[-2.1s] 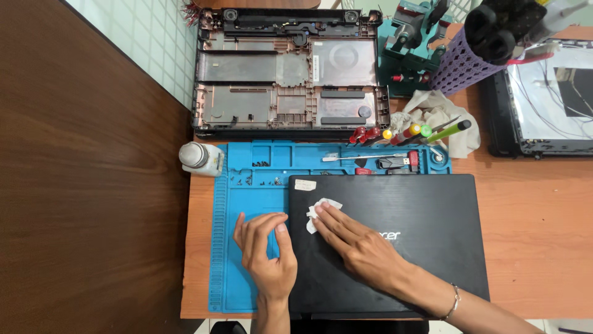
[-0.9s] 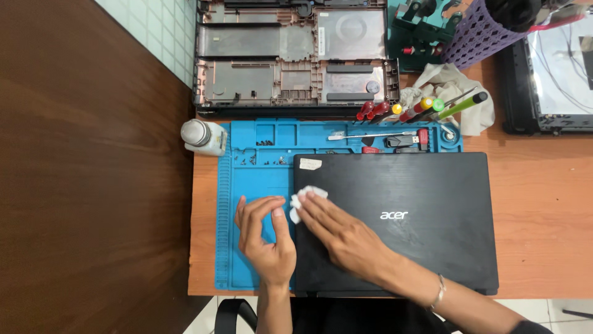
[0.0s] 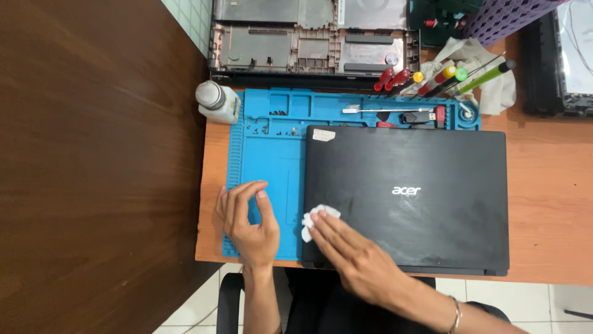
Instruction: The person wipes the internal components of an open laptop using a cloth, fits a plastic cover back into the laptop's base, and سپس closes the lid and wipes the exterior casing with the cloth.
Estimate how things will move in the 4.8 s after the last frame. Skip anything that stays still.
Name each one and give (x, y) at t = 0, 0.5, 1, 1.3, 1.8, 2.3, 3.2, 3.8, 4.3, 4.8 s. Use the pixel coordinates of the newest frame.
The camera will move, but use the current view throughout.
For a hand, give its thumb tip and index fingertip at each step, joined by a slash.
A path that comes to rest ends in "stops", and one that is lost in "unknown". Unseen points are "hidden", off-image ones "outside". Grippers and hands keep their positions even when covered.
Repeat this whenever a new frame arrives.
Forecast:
small white wipe: (319, 220) (322, 226) (320, 253) (325, 254) (341, 258) (351, 217) (353, 236) (329, 202) (368, 242) (447, 242)
right hand: (345, 260)/(314, 223) (339, 268)/(318, 230) (336, 290)/(314, 259) (338, 288)/(319, 258) (351, 287)/(335, 262) (339, 254)/(344, 218) (333, 276)/(346, 236) (310, 247)/(325, 204) (355, 283)/(361, 241) (423, 267)/(439, 238)

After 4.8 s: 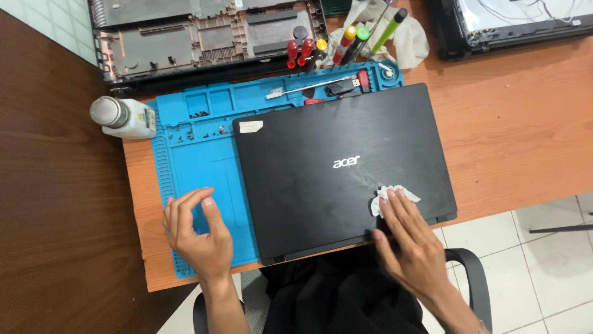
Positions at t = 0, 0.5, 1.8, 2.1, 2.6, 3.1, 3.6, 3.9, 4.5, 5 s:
small white wipe: (392, 199) (334, 236) (338, 233) (294, 244) (272, 250) (270, 250) (302, 227) (272, 213) (281, 207) (288, 185)
left hand: (207, 197)/(210, 192) (206, 200)/(209, 195) (206, 197)/(210, 191) (204, 198)/(208, 192) (200, 199)/(203, 194) (202, 198)/(207, 193) (203, 199)/(207, 194) (203, 199)/(207, 194) (279, 223)/(275, 210) (295, 196)/(286, 180)
right hand: (377, 229)/(384, 197) (347, 259)/(327, 239) (350, 254)/(331, 240) (309, 263)/(288, 247) (288, 273)/(268, 260) (291, 276)/(263, 260) (309, 259)/(293, 233) (280, 249)/(259, 219) (294, 225)/(288, 212) (384, 172)/(383, 157)

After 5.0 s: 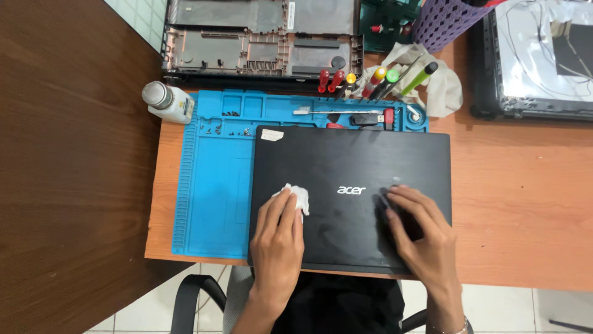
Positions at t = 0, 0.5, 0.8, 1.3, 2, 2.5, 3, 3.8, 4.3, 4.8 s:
small white wipe: (295, 199) (284, 190) (311, 186) (319, 152) (373, 178) (376, 184) (410, 208) (446, 249) (451, 256) (450, 265)
left hand: (298, 211)/(293, 193) (283, 206)/(286, 182) (310, 203)/(318, 181) (312, 178)/(327, 149) (363, 205)/(384, 179) (360, 212)/(388, 186) (390, 232)/(421, 213) (421, 273)/(456, 262) (428, 280)/(462, 266) (429, 288)/(459, 277)
right hand: (390, 210)/(392, 195) (396, 207)/(397, 190) (396, 208)/(397, 191) (399, 207)/(402, 190) (424, 222)/(440, 197) (446, 222)/(463, 194) (463, 221)/(465, 194) (472, 218)/(470, 192) (476, 216)/(469, 192) (482, 216)/(471, 191)

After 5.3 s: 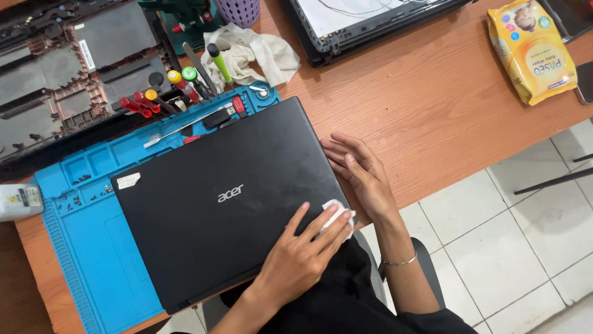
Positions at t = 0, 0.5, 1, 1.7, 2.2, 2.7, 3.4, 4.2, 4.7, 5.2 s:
small white wipe: (338, 217) (331, 220) (314, 229) (238, 254) (244, 249) (271, 244) (189, 250) (234, 243) (214, 238) (230, 238)
left hand: (331, 246)/(347, 222) (325, 250)/(341, 225) (315, 262)/(325, 233) (248, 269)/(248, 252) (260, 271)/(253, 247) (287, 271)/(280, 247) (218, 264)/(195, 243) (256, 266)/(242, 238) (236, 261)/(217, 234) (232, 258)/(233, 238)
right hand: (345, 154)/(333, 136) (344, 153)/(332, 136) (346, 155)/(334, 138) (342, 158)/(332, 140) (337, 160)/(328, 142) (337, 160)/(330, 142) (336, 162)/(328, 145) (339, 163)/(331, 145) stops

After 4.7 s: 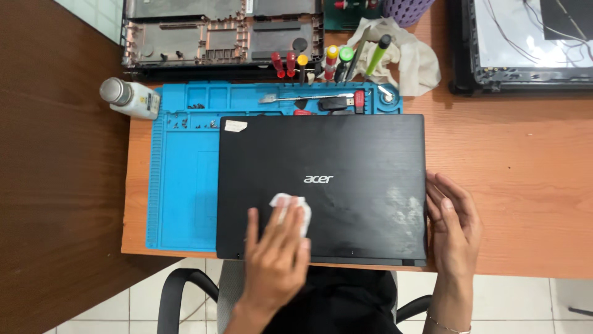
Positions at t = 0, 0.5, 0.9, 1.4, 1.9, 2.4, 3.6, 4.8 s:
small white wipe: (292, 211) (306, 218) (357, 192) (334, 238) (371, 271) (405, 239) (270, 159) (339, 128)
left hand: (302, 241)/(297, 208) (300, 236)/(310, 219) (357, 223)/(366, 194) (319, 251)/(334, 241) (355, 283)/(377, 279) (386, 266)/(409, 252) (268, 191)/(280, 161) (342, 170)/(350, 136)
right hand: (445, 199)/(440, 177) (445, 200)/(441, 178) (445, 200)/(440, 178) (444, 200)/(441, 179) (443, 199)/(441, 177) (445, 199)/(441, 178) (441, 200)/(440, 180) (430, 202)/(434, 182)

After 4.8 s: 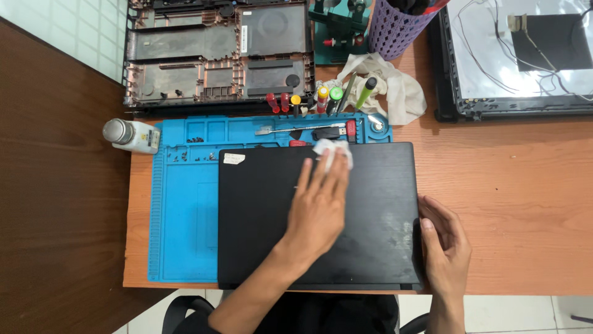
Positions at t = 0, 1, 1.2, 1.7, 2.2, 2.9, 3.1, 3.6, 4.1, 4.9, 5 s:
small white wipe: (334, 152) (308, 180) (346, 175) (346, 226) (232, 202) (198, 210) (183, 206) (185, 203) (186, 189) (227, 191) (248, 190)
left hand: (338, 193)/(344, 160) (307, 223)/(319, 185) (349, 219)/(356, 185) (337, 263)/(353, 237) (233, 229)/(241, 206) (198, 208)/(206, 197) (189, 211)/(189, 181) (191, 197)/(190, 195) (190, 191)/(186, 192) (226, 195)/(225, 187) (245, 194)/(248, 183)
right hand: (425, 220)/(427, 201) (423, 219)/(427, 198) (423, 218)/(428, 198) (423, 218)/(426, 196) (419, 215)/(428, 193) (418, 214)/(428, 192) (418, 212)/(429, 189) (382, 199)/(397, 174) (230, 217)/(223, 187) (240, 208)/(242, 177) (250, 205)/(252, 177)

